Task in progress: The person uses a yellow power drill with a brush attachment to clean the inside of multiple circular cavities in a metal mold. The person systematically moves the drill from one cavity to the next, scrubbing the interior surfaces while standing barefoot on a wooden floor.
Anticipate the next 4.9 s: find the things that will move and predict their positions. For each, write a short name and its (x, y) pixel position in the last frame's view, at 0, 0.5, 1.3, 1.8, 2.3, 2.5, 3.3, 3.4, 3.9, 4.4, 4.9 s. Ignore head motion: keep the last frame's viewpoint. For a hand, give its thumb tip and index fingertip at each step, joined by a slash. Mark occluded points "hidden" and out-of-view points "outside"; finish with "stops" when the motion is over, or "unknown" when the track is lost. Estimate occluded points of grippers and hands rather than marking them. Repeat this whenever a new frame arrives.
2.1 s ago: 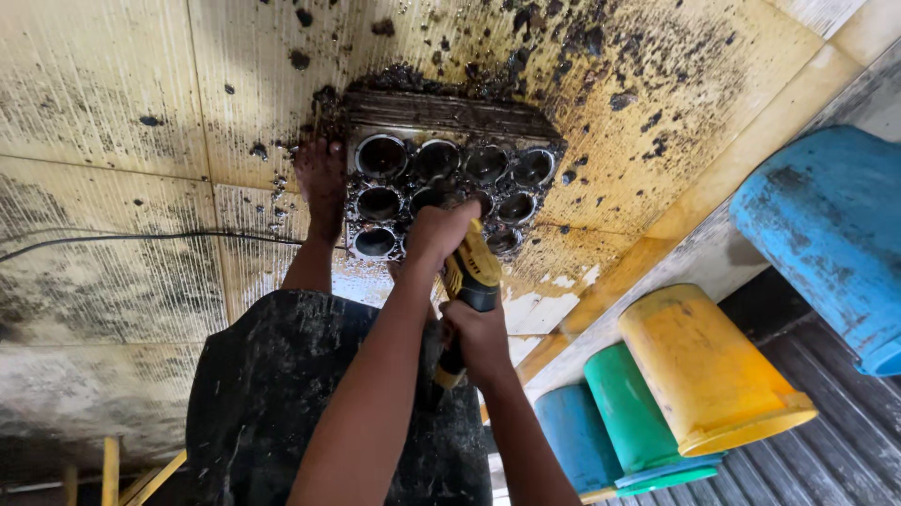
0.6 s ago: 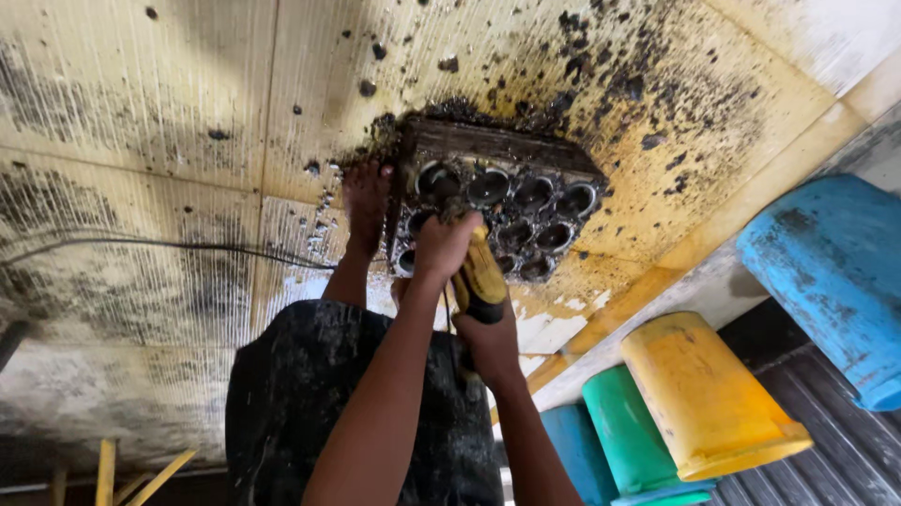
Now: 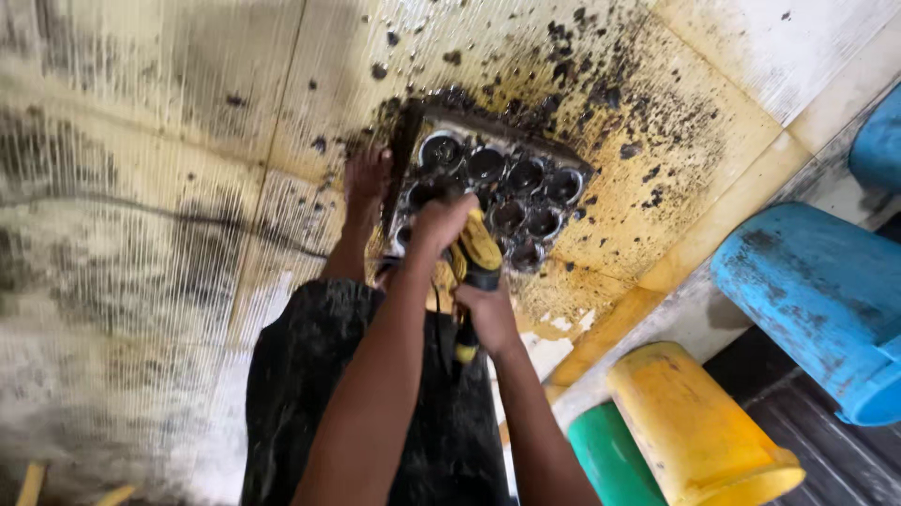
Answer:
yellow and black power drill: (476, 250) (525, 234) (551, 361) (576, 378) (513, 328) (504, 327) (505, 332) (506, 333) (505, 332) (499, 340) (483, 324)
blackened twelve-cup metal mold tray: hidden outside (281, 218) (479, 184) (501, 217) stops
left hand: (476, 199)/(458, 220) outside (286, 300)/(294, 287) (440, 246)/(440, 261) (529, 289)/(500, 298) (517, 291)/(495, 300) (515, 296)/(499, 299) (524, 300)/(506, 300) (524, 302)/(496, 302) (512, 299)/(491, 295) (503, 285)/(485, 277)
right hand: (454, 287)/(466, 261) (523, 264)/(512, 254) (567, 397)/(541, 372) (570, 416)/(559, 398) (499, 353)/(506, 335) (491, 358)/(499, 337) (487, 363)/(490, 351) (487, 356)/(493, 342) (486, 358)/(491, 347) (484, 369)/(499, 334) (467, 352)/(481, 323)

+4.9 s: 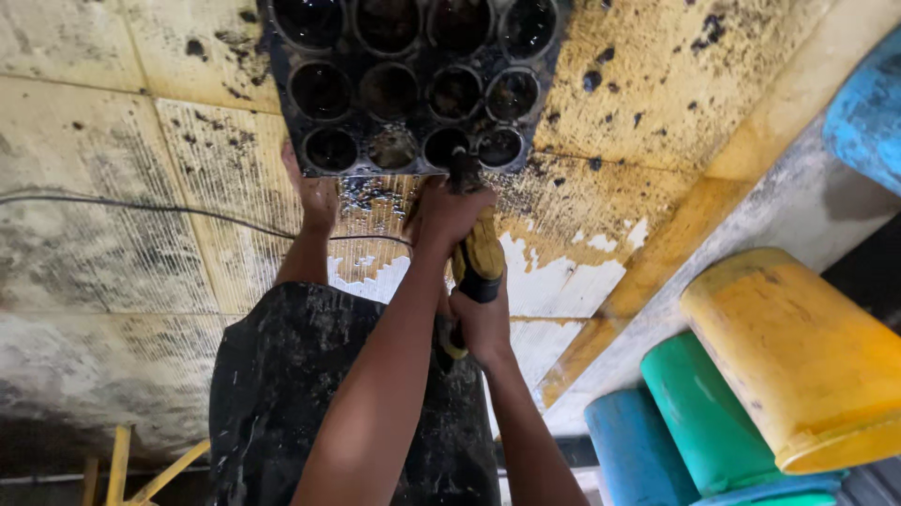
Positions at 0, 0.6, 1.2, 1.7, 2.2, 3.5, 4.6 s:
yellow and black power drill: (477, 253) (448, 266) (426, 256) (435, 255) (435, 242) (393, 248) (395, 187)
left hand: (495, 193)/(473, 186) (452, 214)/(446, 205) (443, 198)/(428, 207) (450, 193)/(434, 207) (437, 180)/(428, 194) (403, 191)/(403, 194) (401, 119)/(409, 140)
right hand: (458, 296)/(475, 252) (424, 325)/(460, 256) (407, 300)/(437, 242) (414, 308)/(419, 289) (410, 302)/(437, 247) (359, 302)/(397, 221) (354, 253)/(397, 170)

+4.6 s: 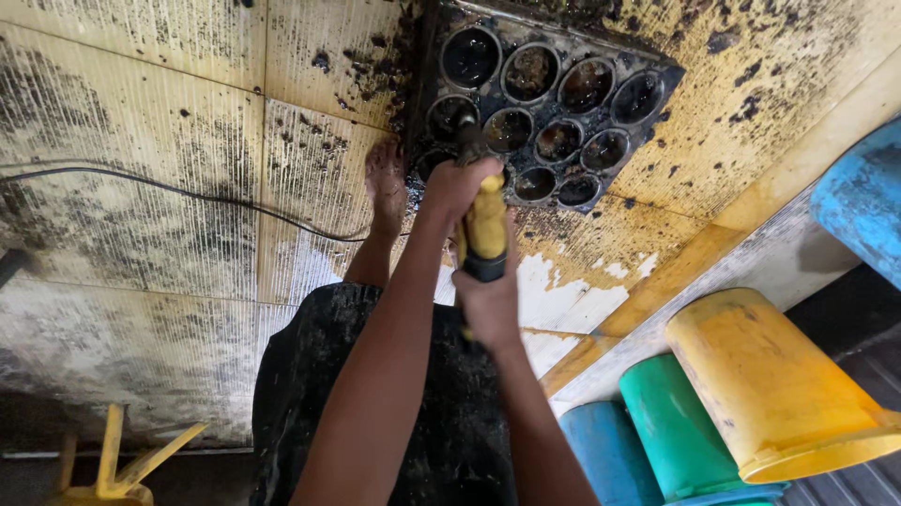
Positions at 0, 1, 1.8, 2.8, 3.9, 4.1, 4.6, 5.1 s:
yellow and black power drill: (484, 222) (502, 263) (552, 265) (549, 246) (590, 249) (590, 243) (593, 256) (609, 203)
left hand: (496, 167)/(490, 181) (520, 199)/(508, 212) (574, 212)/(554, 222) (569, 195)/(540, 206) (604, 193)/(579, 201) (602, 189)/(569, 205) (600, 197)/(576, 213) (620, 140)/(602, 155)
right hand: (453, 275)/(492, 211) (479, 311)/(511, 242) (526, 308)/(572, 256) (522, 291)/(543, 259) (571, 296)/(595, 260) (570, 289)/(578, 271) (580, 306)/(592, 272) (589, 254)/(611, 225)

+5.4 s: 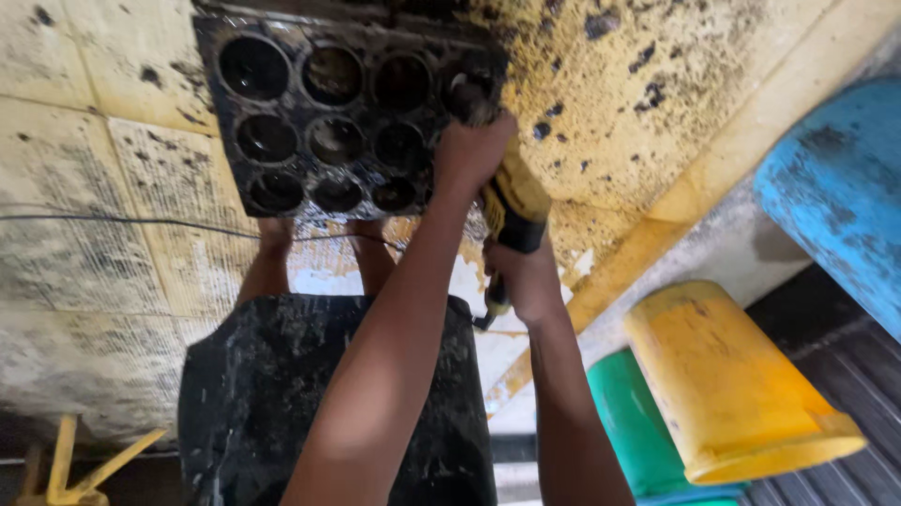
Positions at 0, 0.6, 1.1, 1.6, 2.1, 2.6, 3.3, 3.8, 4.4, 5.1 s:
yellow and black power drill: (514, 194) (523, 204) (515, 233) (456, 205) (456, 203) (386, 198) (404, 203) (347, 183) (350, 191) (400, 185)
left hand: (508, 124)/(495, 139) (526, 134)/(500, 155) (530, 175)/(508, 197) (459, 131)/(449, 158) (465, 123)/(440, 154) (383, 122)/(393, 155) (416, 117)/(395, 148) (334, 107)/(349, 147) (349, 105)/(356, 142) (380, 93)/(378, 136)
right hand: (492, 256)/(505, 230) (506, 262)/(511, 237) (487, 283)/(486, 282) (428, 261)/(435, 238) (425, 245)/(425, 230) (359, 266)/(378, 243) (370, 255)/(382, 236) (313, 244)/(334, 174) (297, 240)/(329, 196) (366, 257)/(384, 219)

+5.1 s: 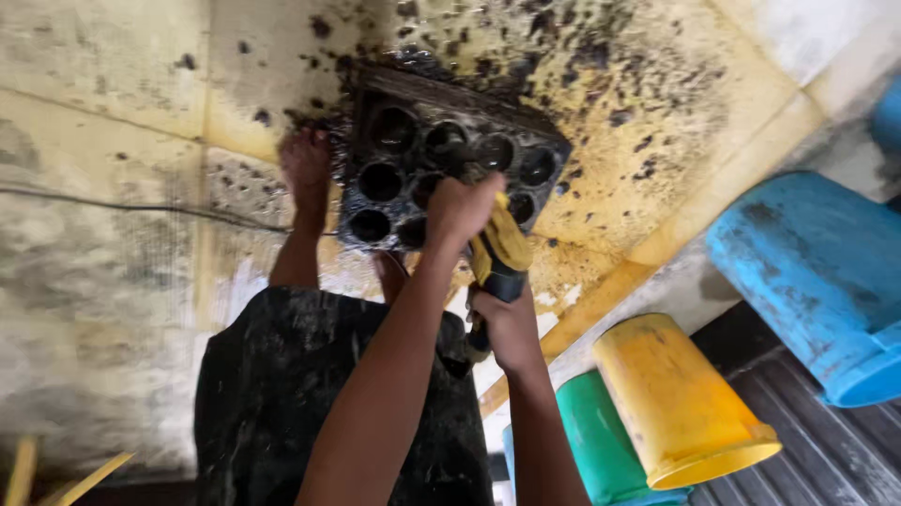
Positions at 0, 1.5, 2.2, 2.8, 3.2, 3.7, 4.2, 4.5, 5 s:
yellow and black power drill: (500, 249) (596, 244) (589, 381) (516, 326) (516, 314) (514, 331) (522, 317) (523, 317) (493, 316)
greasy brown-stained twelve-cup metal mold tray: hidden outside (505, 211) (506, 225) stops
left hand: (499, 181)/(478, 205) outside (405, 193)/(369, 155) (516, 282)/(505, 276) (530, 274)/(505, 282) (529, 284)/(498, 286) (529, 269)/(512, 275) (530, 269)/(510, 274) (501, 271)/(491, 271)
right hand: (472, 301)/(483, 272) (597, 250)/(576, 238) (581, 415)/(571, 393) (503, 356)/(513, 331) (496, 350)/(509, 328) (496, 360)/(502, 339) (504, 348)/(514, 328) (502, 345)/(515, 327) (479, 352)/(507, 309)

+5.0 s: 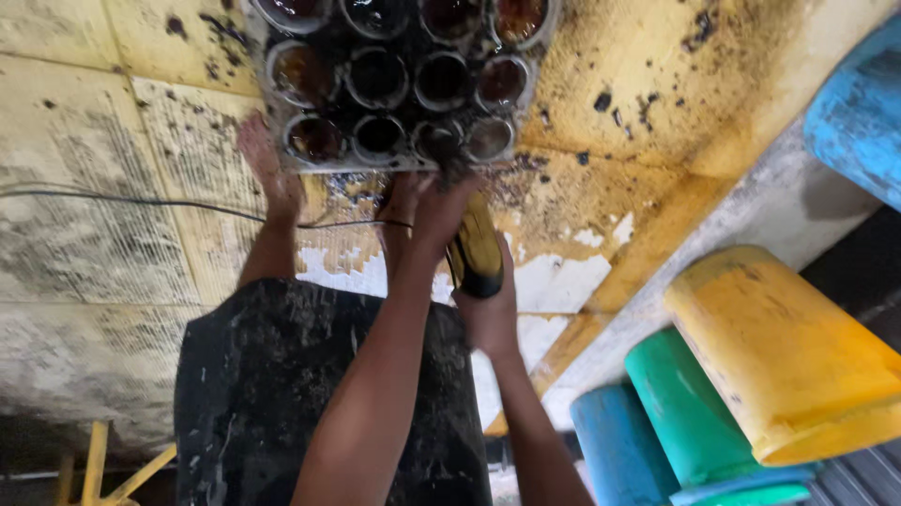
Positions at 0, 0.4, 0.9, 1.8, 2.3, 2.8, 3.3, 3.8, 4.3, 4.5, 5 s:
yellow and black power drill: (474, 246) (472, 250) (470, 238) (470, 239) (471, 245) (429, 257) (430, 234) (429, 236) (404, 240) (364, 229) (374, 226)
left hand: (475, 184)/(471, 190) (480, 183)/(467, 200) (480, 182)/(461, 192) (476, 171)/(437, 168) (480, 180)/(463, 184) (432, 186)/(420, 194) (440, 170)/(425, 177) (427, 164)/(415, 169) (407, 183)/(406, 195) (360, 172)/(373, 183) (372, 163)/(380, 180)
right hand: (458, 295)/(488, 233) (454, 296)/(480, 243) (449, 289)/(466, 258) (450, 283)/(477, 234) (447, 289)/(463, 263) (424, 302)/(459, 237) (398, 281)/(411, 237) (402, 277)/(411, 250) (374, 303)/(407, 229) (335, 298)/(374, 222) (332, 278)/(373, 210)

